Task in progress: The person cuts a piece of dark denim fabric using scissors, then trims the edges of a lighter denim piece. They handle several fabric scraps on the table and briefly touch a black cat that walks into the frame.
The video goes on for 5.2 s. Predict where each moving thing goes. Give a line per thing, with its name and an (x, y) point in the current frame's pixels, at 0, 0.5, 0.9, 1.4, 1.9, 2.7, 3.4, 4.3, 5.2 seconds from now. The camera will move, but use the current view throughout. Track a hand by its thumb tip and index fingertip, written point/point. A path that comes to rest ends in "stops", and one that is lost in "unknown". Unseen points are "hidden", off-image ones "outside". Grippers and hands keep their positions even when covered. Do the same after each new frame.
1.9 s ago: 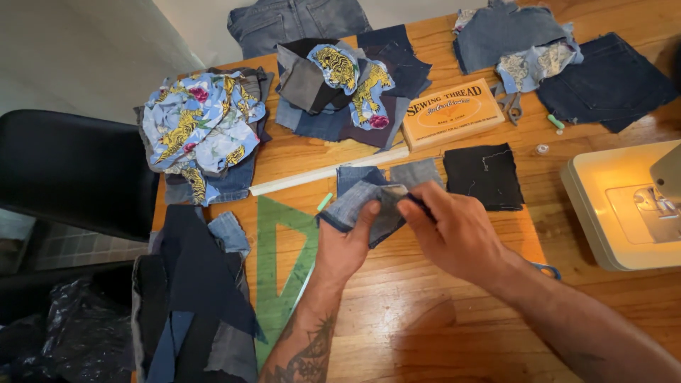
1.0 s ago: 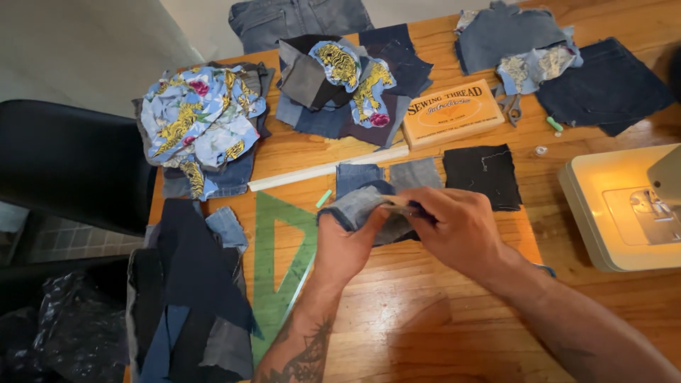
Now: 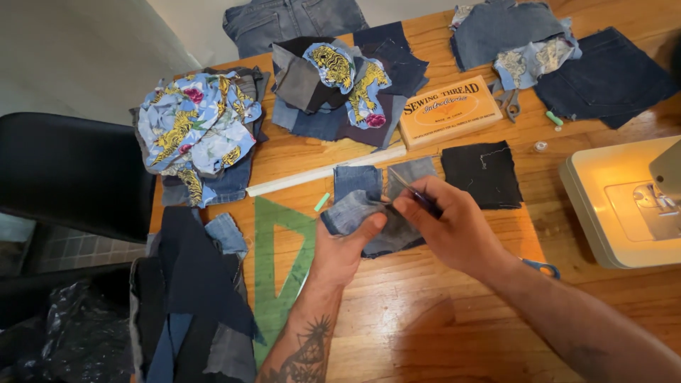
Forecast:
light blue denim piece with dark edge: (372, 222) (345, 214) (345, 215) (349, 216) (350, 217) (356, 217) (368, 218) (362, 219) (354, 220)
small dark-handled thread snips: (415, 193) (395, 211) (395, 211) (397, 212) (397, 212) (407, 206) (419, 201) (407, 203) (382, 212)
left hand: (386, 213)/(379, 200) (363, 201)/(359, 192) (367, 204)/(364, 192) (371, 206)/(368, 194) (372, 209)/(369, 196) (377, 210)/(374, 200) (381, 237)/(376, 204) (384, 211)/(377, 204) (359, 202)/(351, 189)
right hand: (400, 200)/(402, 205) (396, 220)/(403, 226) (393, 217)/(402, 227) (395, 215)/(402, 227) (395, 214)/(405, 228) (390, 218)/(400, 198) (400, 210)/(398, 204) (401, 211)/(400, 210) (395, 209)/(396, 237)

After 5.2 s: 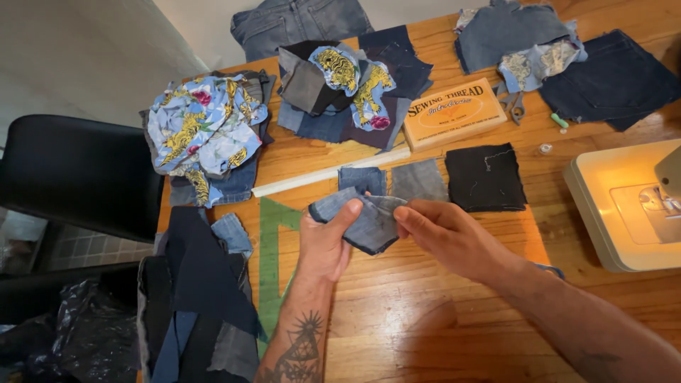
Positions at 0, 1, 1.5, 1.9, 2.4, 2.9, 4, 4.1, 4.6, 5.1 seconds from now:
small dark-handled thread snips: (387, 213) (387, 210) (389, 207) (389, 209) (395, 210) (425, 203) hidden hidden hidden hidden
left hand: (365, 203)/(357, 190) (371, 209)/(363, 198) (373, 207)/(363, 194) (369, 206)/(362, 197) (366, 200)/(357, 193) (388, 211)/(377, 199) (372, 203)/(365, 204) (373, 202)/(365, 203) (375, 206)/(367, 204) (369, 202)/(363, 199)
right hand: (400, 210)/(401, 238) (398, 211)/(400, 236) (401, 205)/(404, 237) (396, 213)/(401, 231) (398, 213)/(403, 227) (406, 203)/(404, 203) (398, 211)/(404, 240) (397, 210)/(405, 237) stops

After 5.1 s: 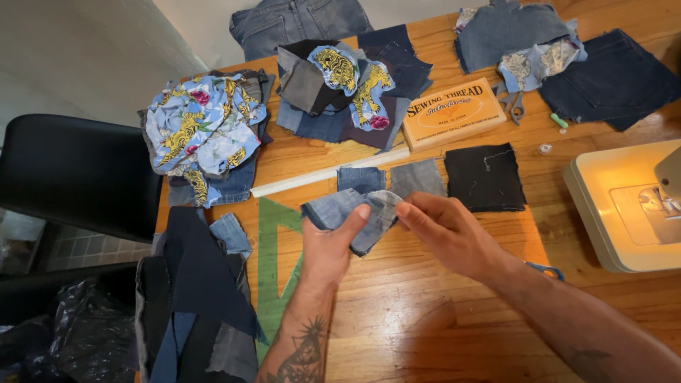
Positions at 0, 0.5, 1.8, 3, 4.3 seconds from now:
light blue denim piece with dark edge: (352, 219) (353, 219) (370, 218) (348, 218) (359, 222)
small dark-handled thread snips: hidden hidden (431, 192) (401, 220) (402, 209)
left hand: (369, 202)/(362, 200) (375, 206)/(366, 204) (406, 229)/(398, 202) (360, 198)/(351, 194) (376, 205)/(371, 202)
right hand: (402, 207)/(408, 234) (399, 210)/(406, 234) (416, 199)/(410, 193) (395, 234)/(401, 229) (395, 214)/(399, 224)

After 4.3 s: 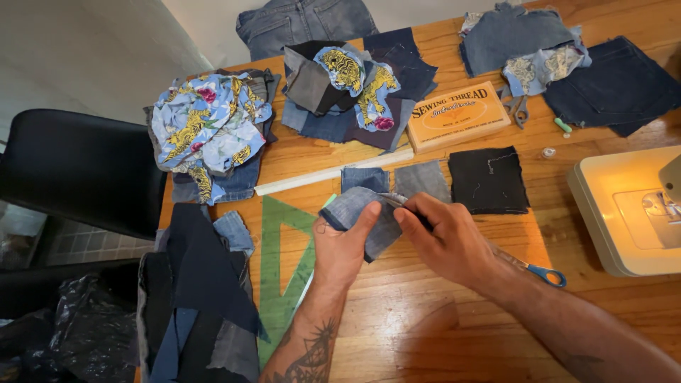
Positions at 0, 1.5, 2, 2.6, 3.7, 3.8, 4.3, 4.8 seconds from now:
light blue denim piece with dark edge: (364, 220) (371, 224) (378, 222) (376, 223) (371, 223) stops
small dark-handled thread snips: (408, 209) (413, 205) (430, 195) (427, 198) (420, 197) hidden hidden hidden
left hand: (381, 204)/(376, 200) (394, 211)/(389, 205) (393, 209)/(388, 207) (386, 207)/(381, 196) (380, 207)/(372, 195) stops
right hand: (400, 213)/(404, 223) (405, 208)/(415, 217) (414, 200)/(418, 202) (413, 200)/(414, 195) (409, 201)/(413, 208) (403, 211)/(406, 230) (401, 208)/(412, 237) (402, 210)/(410, 236)

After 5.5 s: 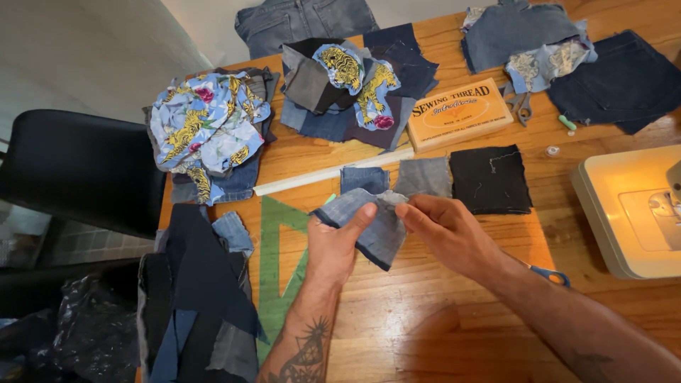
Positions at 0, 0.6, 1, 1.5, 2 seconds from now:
small dark-handled thread snips: hidden hidden (432, 202) (422, 202) (389, 207)
left hand: (378, 206)/(368, 198) (379, 209)/(369, 200) (393, 214)/(385, 203) (390, 221)/(380, 205) (369, 207)/(366, 199)
right hand: (400, 208)/(410, 233) (408, 204)/(410, 226) (405, 204)/(408, 204) (400, 205)/(402, 206) (400, 204)/(412, 240)

